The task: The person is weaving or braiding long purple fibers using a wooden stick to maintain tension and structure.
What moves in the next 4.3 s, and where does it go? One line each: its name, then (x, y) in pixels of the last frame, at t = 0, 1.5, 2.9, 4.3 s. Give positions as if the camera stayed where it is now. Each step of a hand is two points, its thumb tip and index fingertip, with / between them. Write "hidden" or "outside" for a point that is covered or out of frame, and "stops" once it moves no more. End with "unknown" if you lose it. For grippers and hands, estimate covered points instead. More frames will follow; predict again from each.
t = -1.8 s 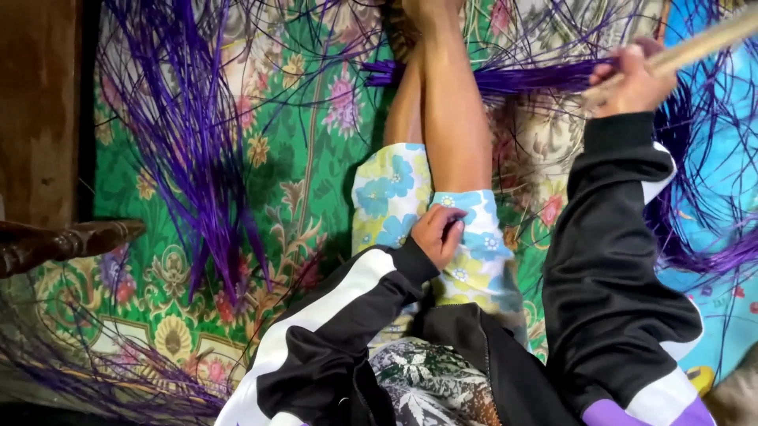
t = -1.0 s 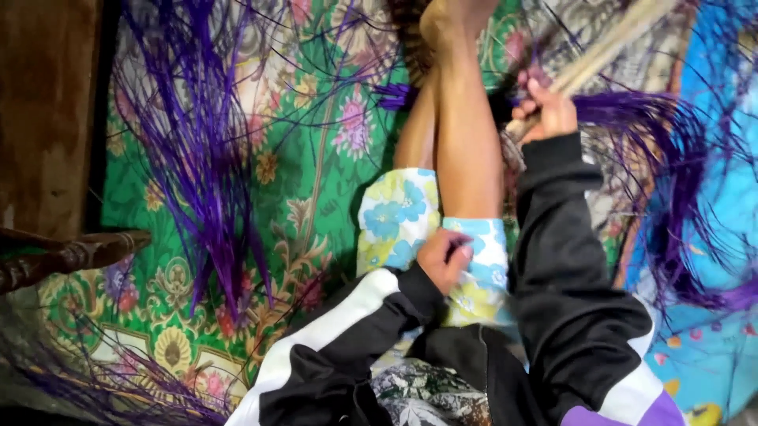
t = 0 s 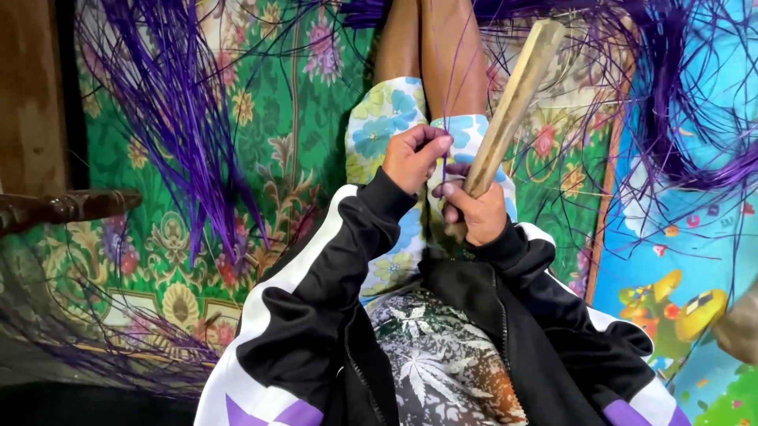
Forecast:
wooden stick: (507, 116) (565, 127) (566, 128) (516, 131)
single purple fiber strand: (448, 118) (484, 158) (489, 154) (476, 168)
left hand: (446, 140)/(447, 139) (485, 157)/(482, 160) (490, 163)/(488, 163) (466, 190)/(464, 192)
right hand: (449, 185)/(454, 175) (493, 211)/(481, 203) (487, 210)/(481, 206) (472, 196)/(468, 201)

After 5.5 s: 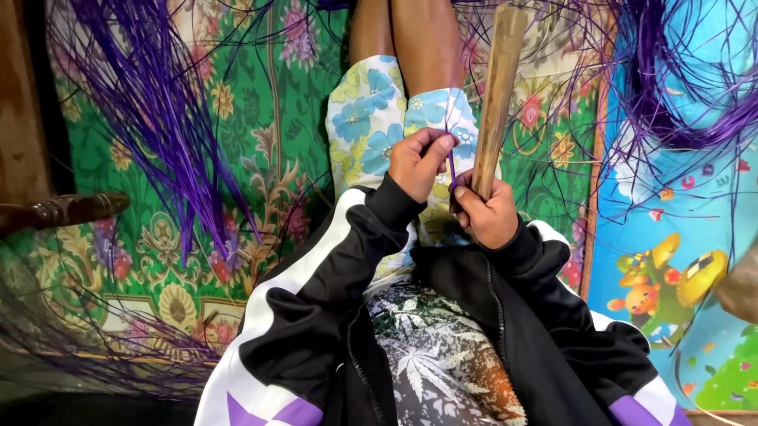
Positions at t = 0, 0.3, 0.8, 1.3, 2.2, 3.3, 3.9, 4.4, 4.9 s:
wooden stick: (494, 109) (514, 105) (493, 110) (506, 108) (465, 131) (568, 81) (505, 85) (483, 62) (527, 49)
single purple fiber strand: (450, 142) (469, 142) (460, 138) (462, 138) (447, 125) (473, 155) (447, 164) (450, 169) (453, 151)
left hand: (448, 138)/(454, 142) (465, 172)/(461, 166) (457, 162)/(461, 162) (460, 168)/(464, 165) (446, 134)/(454, 133) (457, 173)/(455, 168) (442, 165)/(433, 169) (443, 188)/(434, 193) (416, 183)/(413, 150)
right hand: (458, 189)/(457, 195) (464, 177)/(462, 185) (458, 178)/(455, 185) (461, 177)/(459, 186) (445, 192)/(440, 199) (495, 130)/(494, 137) (462, 148)/(463, 144) (467, 114)/(481, 130) (499, 83)/(498, 104)

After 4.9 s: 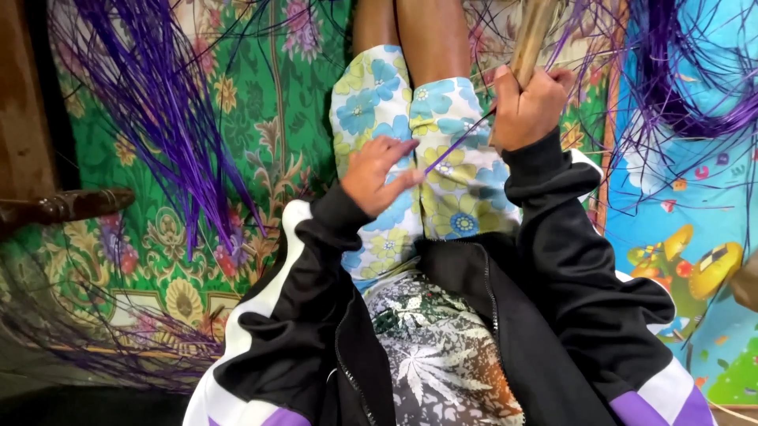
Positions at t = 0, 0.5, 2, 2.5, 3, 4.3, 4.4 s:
wooden stick: (533, 33) (509, 35) hidden hidden hidden (607, 10) (637, 11)
single purple fiber strand: (457, 142) (458, 135) (563, 74) (531, 133) (557, 123) (499, 151) (503, 156)
left hand: (419, 177)/(416, 143) (434, 157)/(442, 152) (353, 125)/(350, 123) (283, 137)/(275, 137) (420, 120)/(416, 122) (452, 205)/(452, 205) (437, 218)/(438, 220)
right hand: (504, 71)/(503, 93) (480, 75)/(488, 73) unknown

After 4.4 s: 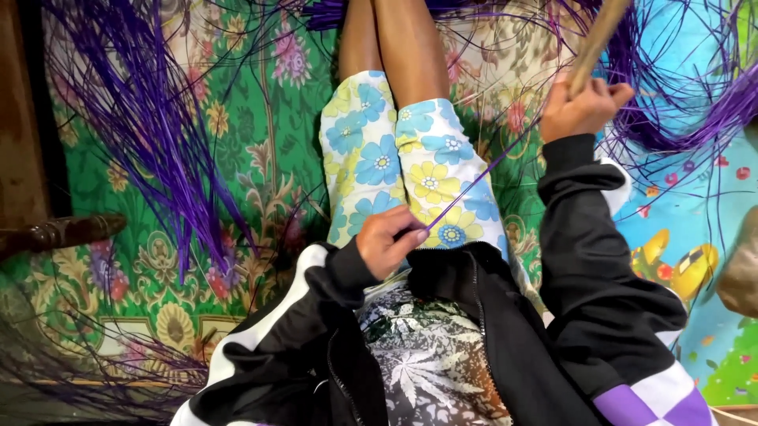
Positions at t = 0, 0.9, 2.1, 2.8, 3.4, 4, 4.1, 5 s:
wooden stick: (597, 39) (477, 65) (511, 46) (644, 39) (427, 161) (482, 49) (513, 40) (490, 88)
single purple fiber strand: (483, 174) (433, 144) (447, 171) (478, 185) (396, 179) (428, 163) (437, 175) (426, 146)
left hand: (423, 236)/(423, 237) (406, 179)/(408, 178) (421, 219)/(420, 221) (381, 259)/(383, 265) (389, 177)/(389, 190) (412, 194)/(416, 202) (413, 210)/(415, 218) (403, 183)/(402, 179)
right hand: (565, 73)/(567, 88) (467, 126)/(461, 130) (479, 92)/(487, 92) (603, 73)/(605, 73) (396, 182)/(393, 186) (450, 98)/(452, 100) (481, 81)/(481, 81) (462, 131)/(454, 149)

